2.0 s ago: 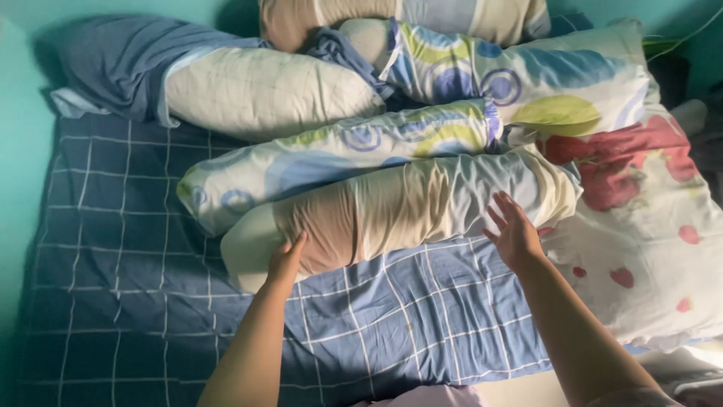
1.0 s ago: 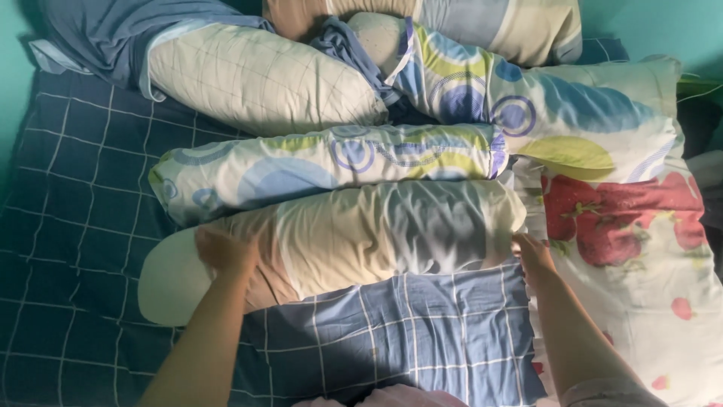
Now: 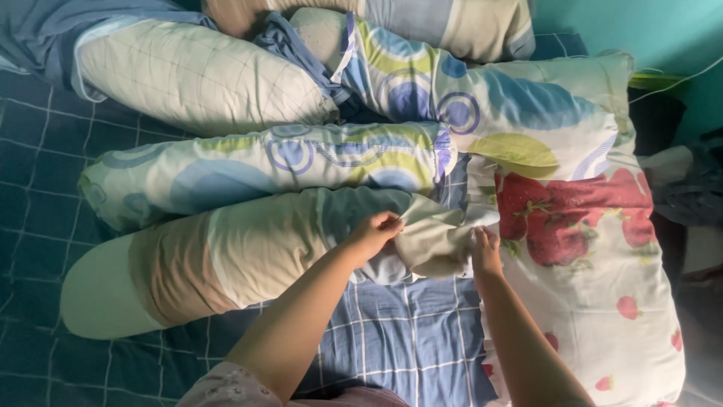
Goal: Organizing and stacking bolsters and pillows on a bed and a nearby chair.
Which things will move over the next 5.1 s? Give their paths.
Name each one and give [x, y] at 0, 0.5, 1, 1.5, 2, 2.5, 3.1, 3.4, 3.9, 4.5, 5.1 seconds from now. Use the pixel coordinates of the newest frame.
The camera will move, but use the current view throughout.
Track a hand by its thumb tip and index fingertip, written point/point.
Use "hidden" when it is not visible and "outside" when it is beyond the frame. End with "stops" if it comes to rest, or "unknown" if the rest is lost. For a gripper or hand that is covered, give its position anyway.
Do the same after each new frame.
beige, brown and blue striped bolster: [277, 246] [271, 268] [303, 251] [318, 233] [348, 218] [337, 213] [340, 240] [349, 254] [370, 242] [375, 222] [387, 250]
left hand: [403, 224]/[404, 225] [385, 223]/[385, 222] [272, 228]/[253, 219] [219, 235]/[177, 253] [162, 233]/[165, 255] [233, 266]/[233, 267] [132, 277]/[139, 284] [196, 234]/[185, 257] [153, 247]/[144, 263] [209, 266]/[212, 282] [104, 287]/[140, 296]
right hand: [481, 229]/[481, 227] [437, 229]/[429, 223] [447, 222]/[441, 214] [469, 201]/[462, 193] [488, 176]/[481, 170] [421, 157]/[409, 142] [415, 110]/[407, 91] [448, 146]/[440, 124] [526, 210]/[520, 180] [507, 222]/[500, 212] [515, 223]/[505, 207]

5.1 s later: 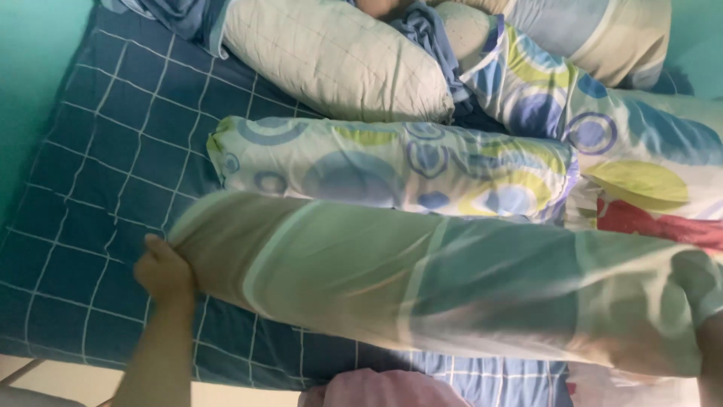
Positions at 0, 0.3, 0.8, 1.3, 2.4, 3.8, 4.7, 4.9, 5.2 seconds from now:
beige, brown and blue striped bolster: [441, 283] [408, 275] [409, 291] [399, 254] [372, 280] [372, 291] outside outside outside
left hand: [152, 236]/[179, 254] [167, 240]/[162, 252] [274, 215]/[250, 221] [168, 183]/[168, 201] [163, 251]/[160, 283] [149, 267]/[152, 285] outside outside outside
right hand: [580, 294]/[570, 274] [574, 303]/[564, 278] [551, 311]/[546, 281] [567, 300]/[567, 278] [561, 276]/[556, 269] [531, 285]/[520, 290] [280, 284]/[284, 272] [180, 332]/[186, 313] [38, 401]/[56, 376]

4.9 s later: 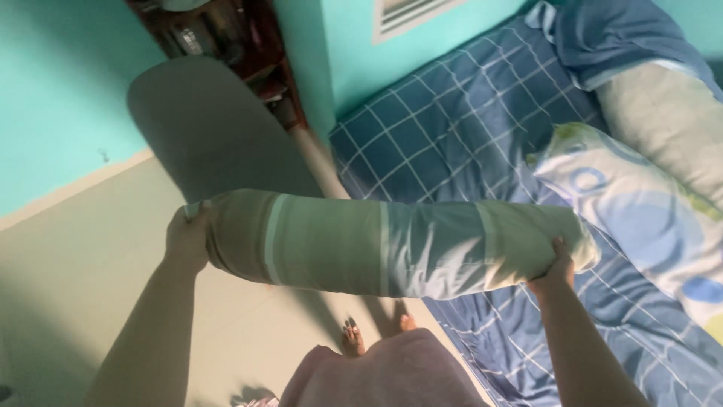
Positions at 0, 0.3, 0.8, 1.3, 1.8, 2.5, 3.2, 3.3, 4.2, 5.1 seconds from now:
beige, brown and blue striped bolster: [395, 249] [333, 237] [269, 201] [263, 200] [350, 130] stops
white bolster with blue and green circles: [646, 217] [646, 217] [646, 217] [646, 217] [646, 217] [646, 217] [648, 281] [630, 278] [705, 275] [681, 274]
left hand: [203, 202]/[207, 206] [123, 235]/[129, 240] [89, 273]/[95, 279] [229, 238]/[217, 222] [253, 180]/[221, 158] [445, 179]/[432, 148] [525, 206]/[513, 194] [517, 195]/[497, 183] [606, 270]/[619, 246] [516, 246]/[531, 216]
right hand: [558, 236]/[547, 234] [481, 198]/[474, 198] [393, 148]/[394, 151] [323, 183]/[335, 171] [340, 165]/[361, 156] [547, 250]/[565, 250] [675, 364]/[680, 374] [675, 362]/[677, 369] [585, 228]/[602, 202] [511, 219]/[511, 210]

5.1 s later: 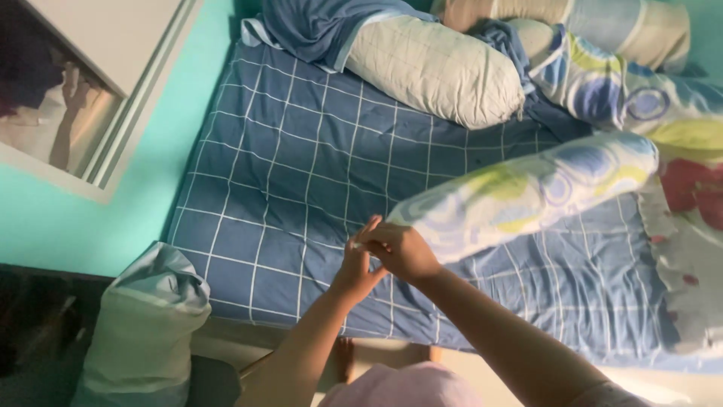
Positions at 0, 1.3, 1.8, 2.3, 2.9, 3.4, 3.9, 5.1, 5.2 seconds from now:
white bolster with blue and green circles: [520, 194] [496, 215] [490, 213] [485, 214] [486, 221] [492, 218] [491, 213] [504, 216] [496, 216]
left hand: [393, 259]/[382, 225] [379, 243]/[384, 245] [378, 231]/[369, 234] [360, 221]/[360, 222] [375, 236]/[383, 246] [368, 255]/[376, 269] [367, 262]/[372, 263] [337, 255]/[339, 257] [338, 249]/[340, 252]
right hand: [369, 249]/[362, 242] [396, 249]/[392, 235] [422, 218]/[411, 227] [393, 238]/[386, 233] [382, 253]/[388, 251] [373, 265]/[372, 264] [364, 280]/[367, 277] [417, 268]/[416, 269] [418, 263]/[417, 264]

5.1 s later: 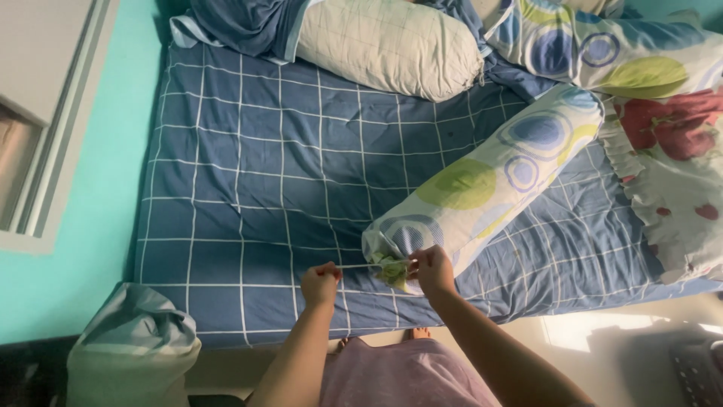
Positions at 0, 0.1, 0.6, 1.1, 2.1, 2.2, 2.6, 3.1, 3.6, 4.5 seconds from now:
white bolster with blue and green circles: [488, 184] [481, 186] [439, 207] [387, 217] [396, 242] [401, 244] [458, 274] [437, 331] [469, 308] [432, 344]
left hand: [333, 263]/[335, 264] [333, 257]/[334, 259] [393, 230]/[387, 218] [435, 226]/[411, 182] [427, 215]/[419, 209] [459, 205]/[450, 191] [544, 175]/[491, 146] [431, 270]/[414, 283] [406, 257]/[405, 260] [369, 222]/[379, 222]
right hand: [417, 257]/[415, 258] [417, 252]/[415, 254] [478, 219]/[480, 217] [492, 205]/[491, 205] [518, 183]/[516, 183] [522, 183]/[519, 181] [535, 229]/[524, 208] [493, 237]/[447, 248] [536, 216]/[522, 217] [451, 337]/[441, 312]

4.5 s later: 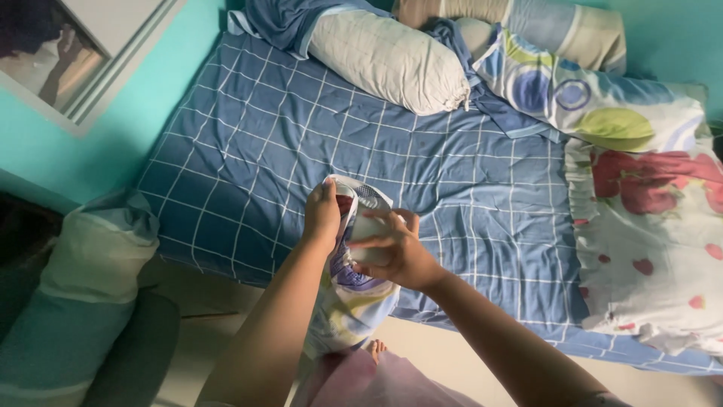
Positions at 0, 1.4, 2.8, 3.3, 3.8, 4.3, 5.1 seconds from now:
white bolster with blue and green circles: [356, 288] [368, 289] stops
left hand: [328, 178]/[342, 184] [379, 250]/[371, 229] [354, 224]/[355, 217] [351, 215]/[360, 217] [373, 234]/[371, 236] [363, 223]/[368, 233] [368, 234]/[369, 231]
right hand: [359, 274]/[353, 248] [412, 111]/[419, 115] [372, 220]/[366, 219] [372, 209]/[359, 211] [370, 226]/[367, 221] [369, 225]/[371, 232] [373, 238]/[375, 237]

